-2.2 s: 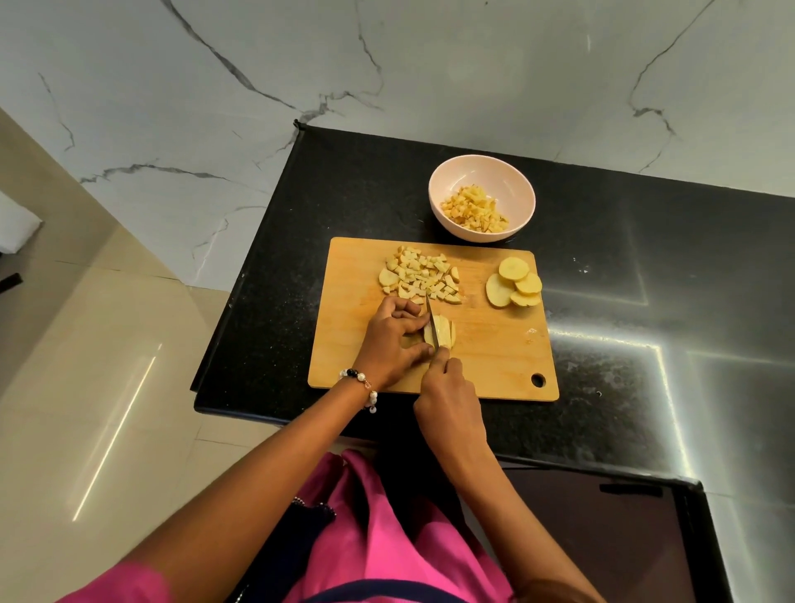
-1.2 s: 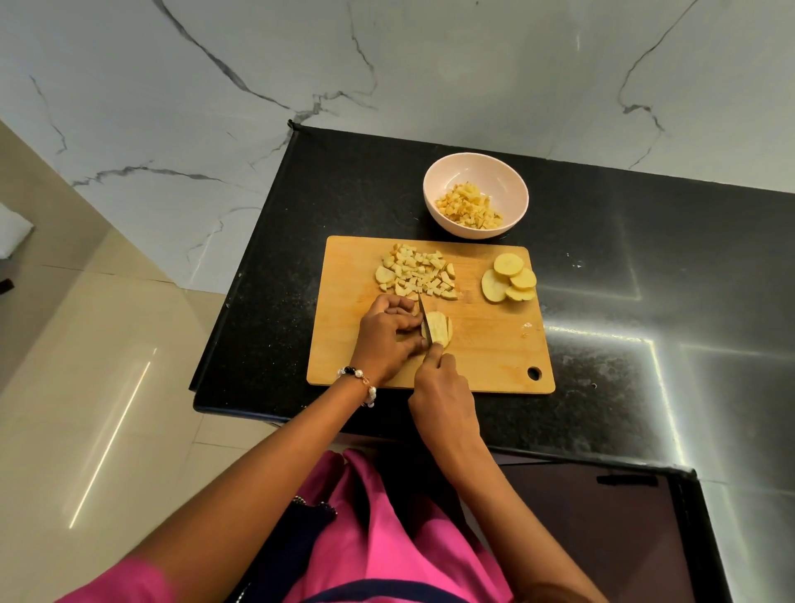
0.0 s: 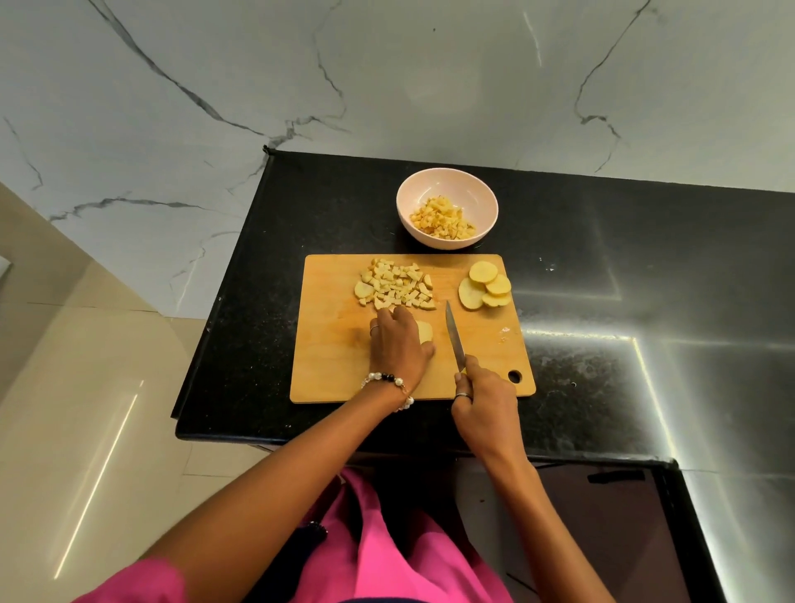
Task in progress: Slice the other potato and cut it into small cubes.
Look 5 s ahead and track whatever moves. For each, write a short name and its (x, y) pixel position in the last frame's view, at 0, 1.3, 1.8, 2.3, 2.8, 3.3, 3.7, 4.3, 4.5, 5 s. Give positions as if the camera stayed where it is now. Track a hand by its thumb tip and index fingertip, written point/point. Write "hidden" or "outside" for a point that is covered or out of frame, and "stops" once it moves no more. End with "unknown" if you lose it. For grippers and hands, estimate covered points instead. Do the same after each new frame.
yellow-handled knife: (456, 343) (435, 344) (431, 342) (427, 345) (422, 339) (428, 361) (417, 338) (422, 355) (412, 341) (414, 364)
potato slice cut into strips: (422, 332) (403, 321) (396, 317) (392, 312) (389, 319) (394, 328) stops
left hand: (433, 339)/(405, 312) (416, 348)/(411, 309) (422, 342)/(415, 307) (421, 342)/(414, 312) (416, 345)/(410, 313) (414, 345)/(408, 313) (410, 344)/(406, 313) stops
right hand: (460, 370)/(462, 349) (442, 379)/(445, 350) (437, 374)/(442, 341) (435, 422)/(437, 382) (436, 379)/(434, 349) (439, 412)/(439, 380) (429, 376)/(431, 337) (432, 397)/(432, 369) (424, 380)/(423, 346) (427, 436)/(426, 394)

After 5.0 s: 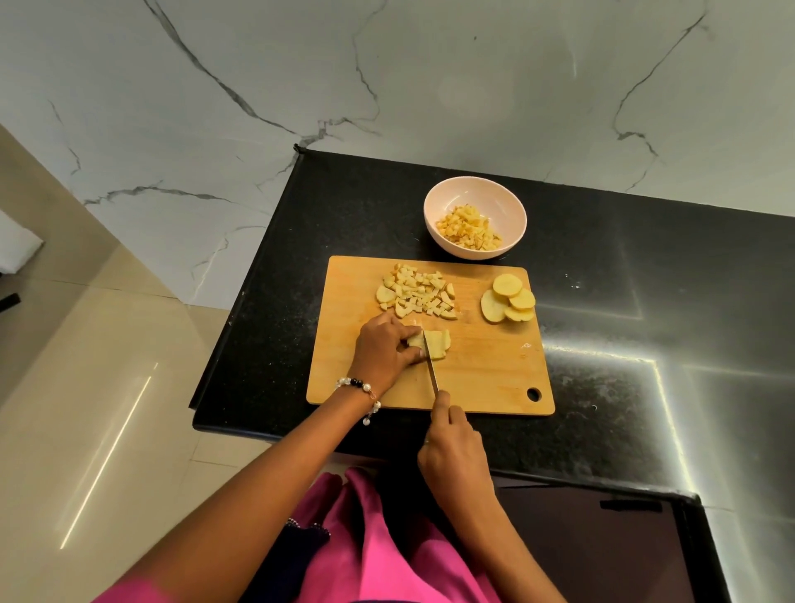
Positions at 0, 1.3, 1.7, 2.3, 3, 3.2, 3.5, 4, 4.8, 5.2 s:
yellow-handled knife: (432, 373) (425, 355) (415, 343) (441, 377) (445, 328) (454, 332) (462, 326) (508, 316) (546, 343) (499, 339)
potato slice cut into strips: (431, 344) (428, 343) (427, 339) (421, 321) (421, 321) (421, 321) (421, 321) hidden hidden hidden
round potato slice: (507, 285) (507, 285) (507, 285) (507, 285) (507, 285) (507, 285) (507, 285) (507, 285) (508, 279) (447, 347)
left hand: (426, 350)/(416, 325) (418, 350)/(409, 325) (416, 344)/(409, 331) (401, 327)/(400, 318) (379, 312)/(382, 311) (381, 309)/(384, 312) (385, 306)/(386, 311) (439, 287)/(440, 281) (508, 294)/(525, 245) (454, 362)/(452, 321)
right hand: (442, 448)/(442, 405) (433, 393)/(435, 363) (426, 390)/(431, 346) (476, 403)/(458, 376) (485, 344)/(467, 325) (505, 349)/(480, 333) (504, 341)/(483, 323) (527, 347)/(521, 330) (547, 349)/(532, 351) (499, 367)/(507, 350)

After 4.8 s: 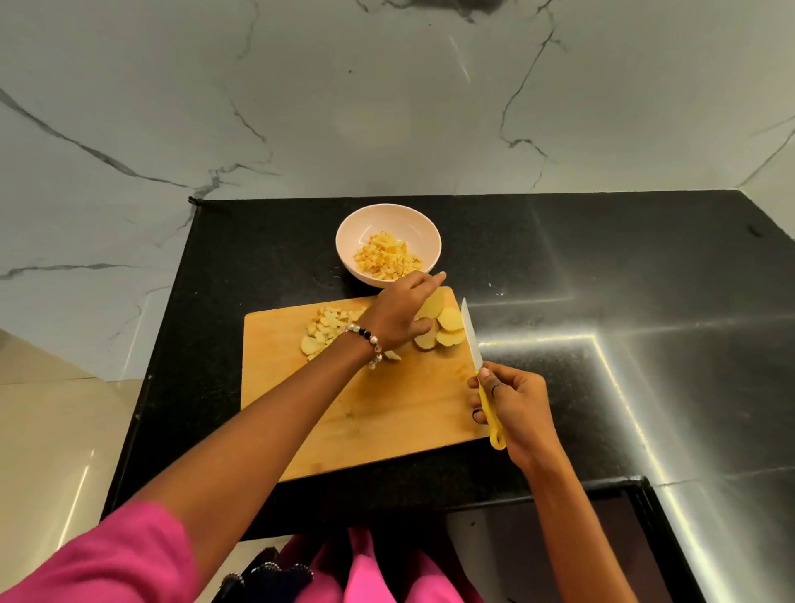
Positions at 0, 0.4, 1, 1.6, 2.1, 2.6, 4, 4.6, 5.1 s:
yellow-handled knife: (478, 364) (432, 371) (402, 406) (404, 415) (398, 400) (427, 412) (436, 411) (445, 403) (444, 401)
round potato slice: (431, 305) (384, 389) (385, 396) (385, 397) (385, 396) (383, 396) (395, 391) stops
left hand: (434, 320)/(440, 268) (393, 403)/(384, 360) (395, 409)/(384, 367) (394, 410)/(381, 367) (391, 410)/(377, 361) (392, 410)/(377, 361) (423, 394)/(397, 356) (425, 397)/(408, 373) (427, 388)/(406, 381)
right hand: (481, 370)/(468, 375) (437, 401)/(443, 379) (415, 439)/(414, 407) (426, 506)/(421, 460) (418, 446)/(413, 406) (440, 446)/(438, 436) (442, 435)/(449, 412) (447, 427)/(455, 404) (446, 426)/(452, 404)

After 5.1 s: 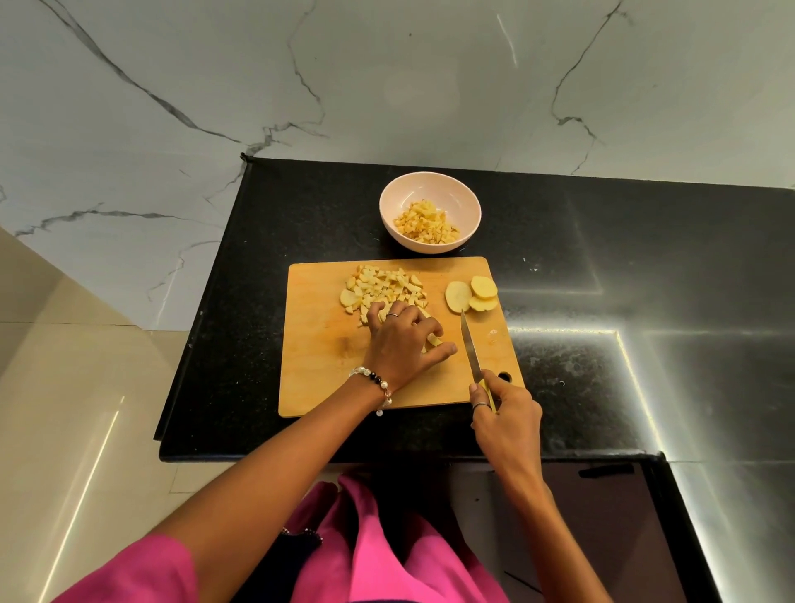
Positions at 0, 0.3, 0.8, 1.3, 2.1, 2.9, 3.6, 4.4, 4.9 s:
yellow-handled knife: (473, 358) (472, 358) (475, 358) (476, 359) (452, 369) (428, 360) (423, 353) (424, 364) (422, 373)
left hand: (458, 344)/(438, 338) (434, 311)/(430, 321) (437, 315)/(429, 319) (428, 316)/(415, 326) (424, 374)/(409, 324) (422, 366)/(414, 323) (421, 364)/(412, 326) (423, 366)/(409, 315) (420, 366)/(403, 315)
right hand: (474, 380)/(480, 363) (473, 382)/(480, 364) (475, 384)/(479, 367) (477, 386)/(480, 369) (464, 397)/(465, 382) (433, 384)/(434, 372) (433, 406)/(436, 372) (430, 401)/(432, 380) (431, 432)/(436, 391)

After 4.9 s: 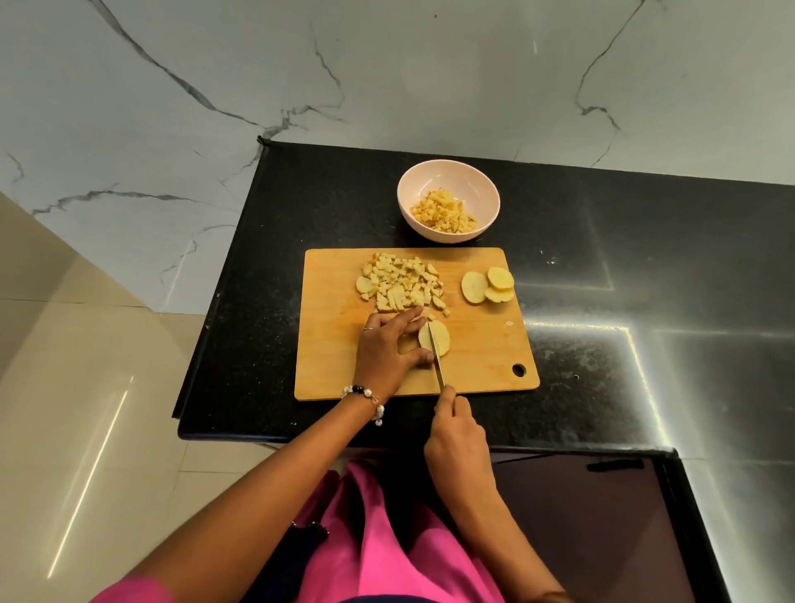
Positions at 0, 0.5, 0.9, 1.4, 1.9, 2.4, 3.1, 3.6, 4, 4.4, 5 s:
yellow-handled knife: (437, 362) (432, 345) (428, 346) (443, 360) (480, 344) (450, 348) (442, 346) (435, 350) (431, 343) (433, 365) (419, 338)
round potato slice: (435, 338) (435, 339) (434, 338) (436, 338) (442, 334) (426, 334) (422, 337) (418, 336) stops
left hand: (436, 355)/(419, 304) (428, 350)/(416, 321) (428, 347)/(417, 324) (428, 347)/(418, 318) (459, 338)/(415, 313) (422, 347)/(412, 301) (424, 347)/(413, 308) (422, 348)/(417, 315) (420, 345)/(415, 315) (419, 345)/(413, 316) (415, 345)/(408, 315)
right hand: (445, 420)/(450, 380) (443, 388)/(443, 359) (436, 410)/(439, 373) (453, 390)/(449, 385) (482, 369)/(480, 357) (463, 384)/(466, 354) (450, 382)/(452, 357) (444, 414)/(444, 377) (446, 382)/(444, 355) (445, 423)/(446, 388) (432, 373)/(432, 342)

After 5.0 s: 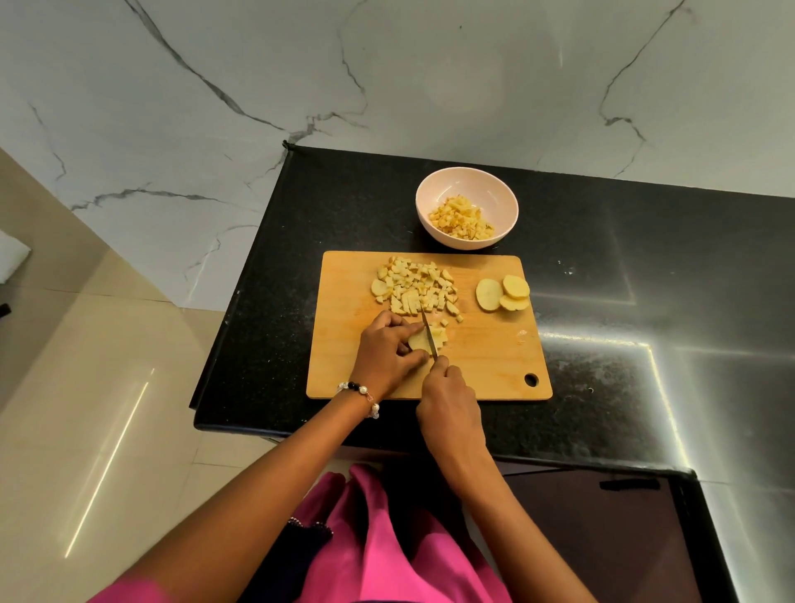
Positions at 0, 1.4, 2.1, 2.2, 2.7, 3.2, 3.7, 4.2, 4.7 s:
yellow-handled knife: (431, 342) (434, 370) (423, 361) (427, 371) (446, 368) (434, 336) (448, 301) (454, 304) (473, 306)
left hand: (427, 350)/(422, 319) (423, 347)/(412, 320) (419, 345)/(408, 324) (419, 345)/(408, 323) (388, 327)/(397, 315) (365, 318)/(375, 311) (366, 315)/(373, 307) (388, 310)/(430, 290) (390, 308)/(436, 293)
right hand: (443, 377)/(444, 347) (445, 412)/(443, 393) (436, 441)/(436, 405) (445, 426)/(440, 393) (482, 393)/(468, 373) (477, 357)/(464, 337) (475, 314)/(467, 298) (493, 311)/(474, 298) (516, 320)/(499, 304)

